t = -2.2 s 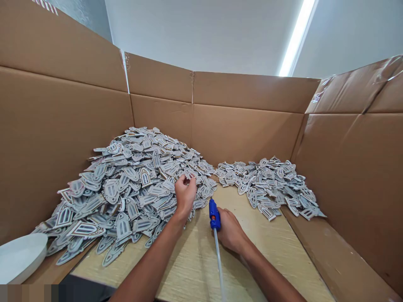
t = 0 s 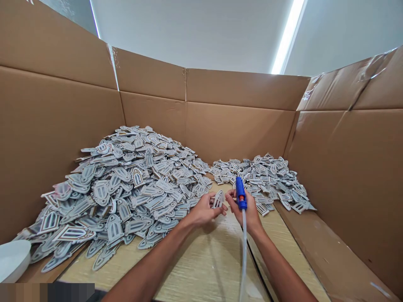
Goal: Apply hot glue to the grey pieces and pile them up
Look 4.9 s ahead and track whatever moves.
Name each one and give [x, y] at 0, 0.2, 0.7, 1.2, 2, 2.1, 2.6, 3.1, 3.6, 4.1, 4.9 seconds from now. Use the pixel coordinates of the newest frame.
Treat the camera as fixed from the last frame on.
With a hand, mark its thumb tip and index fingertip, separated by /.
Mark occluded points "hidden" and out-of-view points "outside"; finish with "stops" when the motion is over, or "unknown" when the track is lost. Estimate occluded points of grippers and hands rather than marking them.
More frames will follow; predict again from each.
blue hot glue gun: [241, 193] [239, 194] [232, 197] [230, 197] [230, 196] [230, 197] [236, 192] [231, 197] [232, 196] [231, 197] [260, 186]
grey arched window piece: [218, 200] [219, 200] [217, 198] [209, 192] [209, 192] [209, 191] [211, 192] [210, 195] [211, 196] [211, 196] [178, 152]
left hand: [229, 212]/[227, 203] [227, 214]/[228, 204] [228, 204]/[224, 198] [216, 198]/[213, 191] [215, 199]/[215, 190] [213, 198]/[214, 191] [215, 201]/[212, 191] [214, 191]/[209, 196] [215, 191]/[211, 196] [214, 191]/[210, 197] [182, 150]/[177, 153]
right hand: [225, 194]/[230, 195] [224, 195]/[228, 196] [220, 199]/[224, 200] [223, 196]/[223, 208] [224, 195]/[230, 212] [222, 196]/[227, 213] [224, 194]/[227, 198] [226, 195]/[227, 207] [226, 195]/[227, 210] [224, 196]/[231, 214] [253, 180]/[247, 195]

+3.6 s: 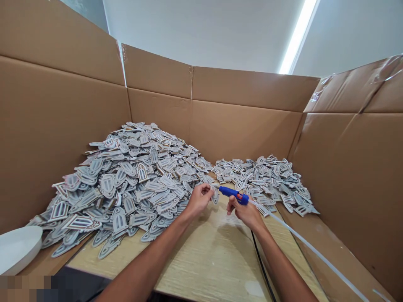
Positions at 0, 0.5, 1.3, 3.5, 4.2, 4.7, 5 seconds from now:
blue hot glue gun: [234, 195] [233, 196] [263, 187] [260, 188] [245, 214] [240, 212] [237, 217]
grey arched window piece: [213, 195] [213, 194] [182, 149] hidden hidden hidden hidden
left hand: [217, 189]/[213, 194] [217, 190]/[212, 195] [186, 148]/[181, 150] unknown
right hand: [228, 194]/[229, 209] [227, 195]/[233, 213] [256, 180]/[249, 195] [246, 191]/[253, 195] [248, 239]/[247, 229] [243, 232]/[240, 224] [243, 239]/[240, 229]

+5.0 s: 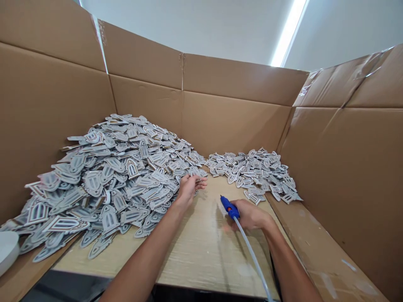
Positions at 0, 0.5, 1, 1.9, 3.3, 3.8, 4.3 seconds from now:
blue hot glue gun: [230, 208] [229, 213] [246, 182] [238, 186] [233, 186] [224, 191] [237, 184]
grey arched window piece: [198, 174] [197, 175] [213, 188] [218, 191] [212, 184] [207, 182] [211, 184]
left hand: [201, 179]/[197, 177] [199, 178]/[196, 176] [222, 189]/[216, 191] [227, 190]/[218, 188] [222, 189]/[217, 181] [215, 188]/[212, 181] [213, 181]/[209, 185]
right hand: [236, 228]/[233, 219] [238, 229]/[233, 222] [229, 188]/[236, 192] [223, 188]/[230, 190] [230, 184]/[232, 203] [218, 190]/[221, 197] [233, 182]/[230, 196]

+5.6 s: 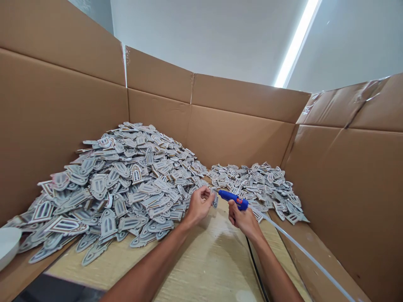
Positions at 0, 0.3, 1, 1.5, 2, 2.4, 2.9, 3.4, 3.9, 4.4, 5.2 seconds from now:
blue hot glue gun: [233, 200] [232, 200] [266, 197] [253, 195] [254, 198] [255, 200] [249, 197] [260, 197] [262, 199] [257, 198] [247, 195]
grey arched window piece: [213, 198] [212, 196] [203, 189] hidden hidden hidden hidden hidden hidden hidden hidden
grey arched window piece: hidden hidden hidden hidden hidden hidden hidden hidden [197, 188] [197, 188] [206, 193]
small clear plastic film: hidden hidden hidden hidden hidden hidden [231, 202] [239, 196] [241, 198] [237, 198] [231, 200]
left hand: [217, 193]/[211, 198] [216, 193]/[211, 199] [207, 182]/[200, 185] [201, 171]/[196, 174] [214, 203]/[217, 206] [212, 204]/[215, 206] [220, 202]/[216, 202] [200, 184]/[202, 187] [197, 205]/[202, 203] [199, 205]/[203, 203] [222, 202]/[211, 194]

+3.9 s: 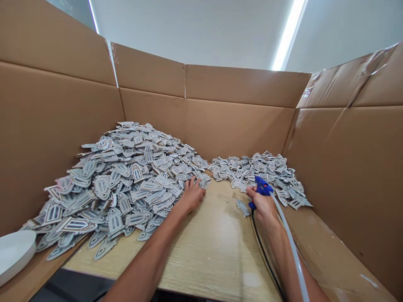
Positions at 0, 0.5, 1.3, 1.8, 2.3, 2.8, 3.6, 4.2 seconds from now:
blue hot glue gun: [263, 187] [258, 187] [248, 185] [252, 185] [243, 187] [239, 189] stops
grey arched window piece: [198, 182] [198, 182] [207, 186] [207, 188] [211, 193] [212, 194] [214, 192] [218, 191]
small clear plastic film: [242, 188] [237, 188] [231, 191] [227, 189] [224, 196] [223, 193] [221, 194] hidden
left hand: [200, 198]/[204, 196] [202, 197]/[205, 196] [222, 193]/[211, 186] [221, 193]/[210, 186] [224, 194]/[219, 195] [224, 196]/[220, 196] [223, 198]/[216, 189] [226, 194]/[218, 187]
right hand: [245, 186]/[251, 190] [242, 188]/[246, 191] [235, 188]/[241, 190] [235, 189]/[242, 192] [228, 192]/[234, 191] [227, 191]/[230, 193] stops

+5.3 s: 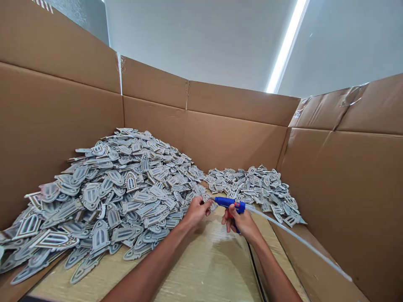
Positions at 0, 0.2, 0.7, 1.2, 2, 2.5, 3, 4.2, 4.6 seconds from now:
blue hot glue gun: [230, 205] [229, 205] [229, 205] [230, 204] [232, 203] [228, 206] [229, 205] [249, 200] [239, 200]
grey arched window piece: [210, 204] [210, 204] [208, 202] [205, 201] [206, 199] [208, 204] [208, 204] [179, 164] hidden
left hand: [218, 198]/[211, 205] [219, 199]/[211, 207] [217, 200]/[211, 205] [212, 200]/[207, 207] [215, 202]/[209, 196] [215, 201]/[208, 200] [215, 200]/[208, 199] [185, 163]/[180, 167] [192, 174]/[188, 175]
right hand: [230, 203]/[226, 217] [228, 204]/[225, 218] [226, 204]/[230, 224] unknown

